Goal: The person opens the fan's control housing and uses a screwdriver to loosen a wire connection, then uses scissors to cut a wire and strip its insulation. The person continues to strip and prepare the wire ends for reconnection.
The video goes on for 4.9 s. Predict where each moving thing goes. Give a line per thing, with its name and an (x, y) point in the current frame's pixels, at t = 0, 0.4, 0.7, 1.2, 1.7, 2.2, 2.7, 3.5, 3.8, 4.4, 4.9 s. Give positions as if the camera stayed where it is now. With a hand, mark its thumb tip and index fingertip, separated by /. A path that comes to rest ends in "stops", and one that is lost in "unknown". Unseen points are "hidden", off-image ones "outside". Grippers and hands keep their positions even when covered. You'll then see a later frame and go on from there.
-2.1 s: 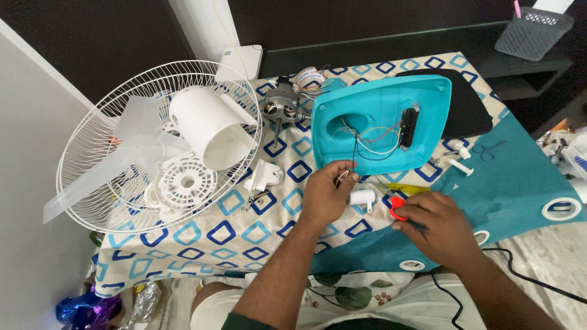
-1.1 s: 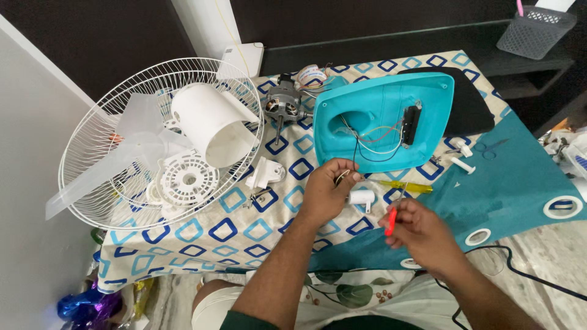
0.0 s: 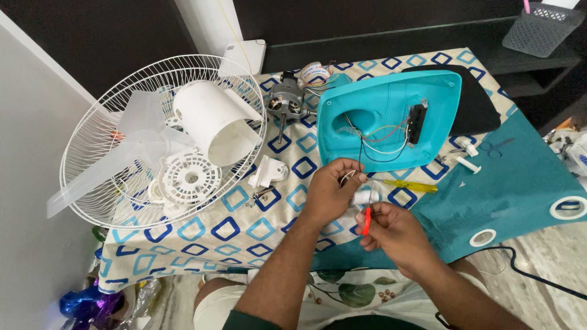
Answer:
red-handled scissors: (368, 215) (368, 215) (369, 215) (368, 216) (371, 214) (368, 214) (373, 210) (367, 210) (365, 201) stops
right hand: (360, 216)/(360, 221) (360, 218)/(360, 221) (362, 222)/(360, 222) (362, 215)/(358, 221) (371, 211)/(363, 221) (364, 211)/(359, 218) (365, 212)/(363, 214) (375, 205)/(358, 218) (370, 198)/(357, 209) (360, 206)/(360, 208) (367, 213)/(365, 206)

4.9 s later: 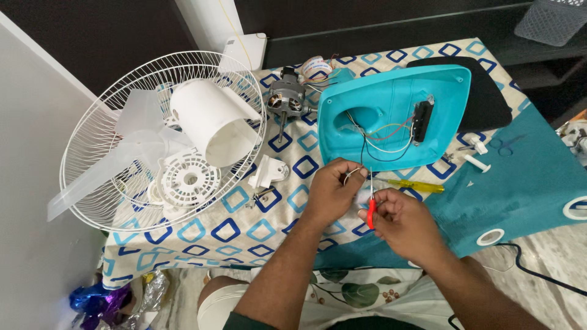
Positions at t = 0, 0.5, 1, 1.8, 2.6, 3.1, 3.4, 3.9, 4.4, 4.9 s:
red-handled scissors: (371, 204) (371, 205) (371, 203) (370, 204) (371, 200) (382, 191) (403, 189) (455, 177) stops
left hand: (365, 172)/(364, 175) (365, 174)/(364, 174) (366, 175)/(365, 176) (366, 175)/(363, 177) (365, 175)/(363, 177) (364, 174)/(364, 177) (366, 173)/(363, 178) (369, 177)/(364, 178) (362, 181)/(351, 158) (359, 175)/(345, 152)
right hand: (370, 214)/(368, 206) (365, 217)/(372, 210) (363, 216)/(372, 210) (363, 215)/(369, 210) (363, 214)/(375, 207) (379, 206)/(385, 193) (403, 204)/(414, 181) (461, 188)/(461, 177) (464, 189)/(471, 180) (460, 185)/(467, 177)

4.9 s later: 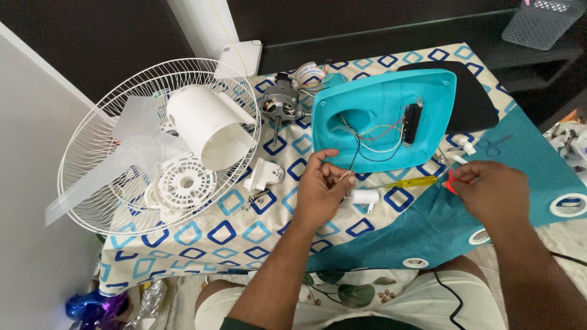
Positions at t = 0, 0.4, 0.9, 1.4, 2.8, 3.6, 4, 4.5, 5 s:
white capacitor with leads: (365, 197) (365, 197) (366, 200) (415, 177) (518, 169) stops
bunch of thin coloured wires: (359, 148) (358, 149) (358, 148) (357, 147) (361, 137) (373, 130) (375, 128) (375, 135) (358, 144)
left hand: (352, 177)/(338, 154) (358, 183)/(342, 154) (361, 186)/(360, 173) (355, 180)/(356, 175) (344, 163)/(362, 151) (411, 153)/(397, 139) (406, 139)/(402, 140) (396, 149)/(394, 146) (374, 175)/(377, 171)
right hand: (451, 185)/(457, 177) (444, 188)/(449, 176) (384, 210)/(389, 181) (416, 190)/(424, 172) (450, 183)/(447, 170) (403, 153)/(424, 126) (404, 151)/(422, 120) (405, 150)/(414, 130) (387, 173)/(388, 168)

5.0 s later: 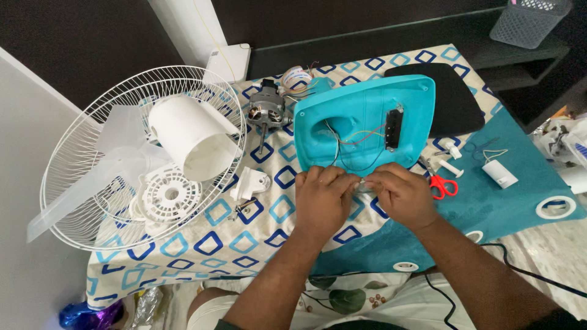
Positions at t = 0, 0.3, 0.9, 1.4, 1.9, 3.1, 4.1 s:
bunch of thin coloured wires: (338, 153) (335, 156) (335, 156) (339, 154) (343, 142) (333, 153) (333, 155)
left hand: (355, 184)/(357, 180) (340, 184)/(343, 181) (347, 187)/(348, 184) (353, 193)/(349, 188) (390, 164)/(379, 152) (353, 183)/(353, 180) (357, 191)/(357, 187)
right hand: (368, 181)/(369, 177) (369, 180)/(368, 177) (361, 186)/(364, 181) (384, 163)/(397, 152) (389, 162)/(396, 143) (373, 179)/(367, 173) (390, 160)/(395, 156)

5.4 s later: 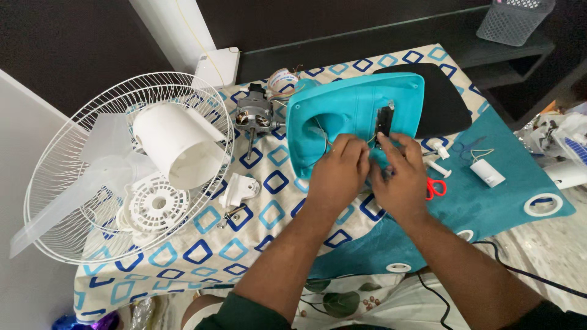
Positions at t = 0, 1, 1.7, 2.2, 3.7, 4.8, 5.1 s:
bunch of thin coloured wires: (327, 144) (323, 153) (323, 154) (324, 144) (321, 156) (317, 156) (315, 163)
left hand: (367, 152)/(363, 149) (346, 179)/(344, 176) (346, 180)/(345, 178) (357, 171)/(353, 155) (344, 178)/(344, 176) (330, 178)/(337, 165) (292, 185)/(291, 175)
right hand: (372, 164)/(378, 135) (355, 181)/(360, 178) (356, 181)/(362, 175) (372, 164)/(382, 148) (361, 180)/(365, 176) (384, 161)/(386, 158) (371, 165)/(376, 163)

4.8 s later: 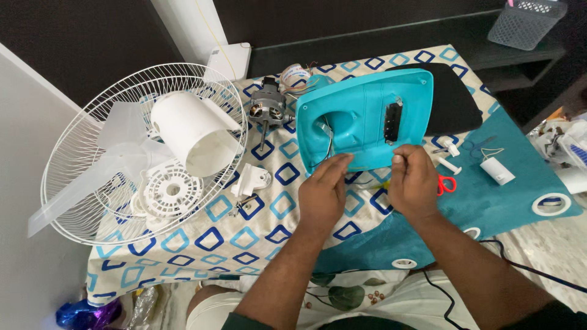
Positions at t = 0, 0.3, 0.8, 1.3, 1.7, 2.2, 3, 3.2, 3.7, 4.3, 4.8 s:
red-handled scissors: (445, 183) (445, 183) (445, 183) (445, 183) (445, 183) (445, 183) (445, 183) (445, 183) (435, 183) (393, 200) (393, 201)
left hand: (343, 171)/(350, 157) (305, 176)/(304, 166) (317, 197)/(326, 174) (330, 178)/(338, 161) (331, 179)/(344, 165) (340, 182)/(345, 177) (347, 177)/(345, 173) (343, 174)/(345, 169) stops
right hand: (395, 155)/(397, 153) (382, 160)/(387, 158) (369, 170)/(379, 168) (359, 181)/(363, 164) (356, 189)/(363, 172) (362, 188)/(366, 170) (378, 173)/(384, 168) (410, 172)/(416, 160) (424, 192)/(440, 173) (394, 213)/(399, 198) (401, 208)/(400, 190)

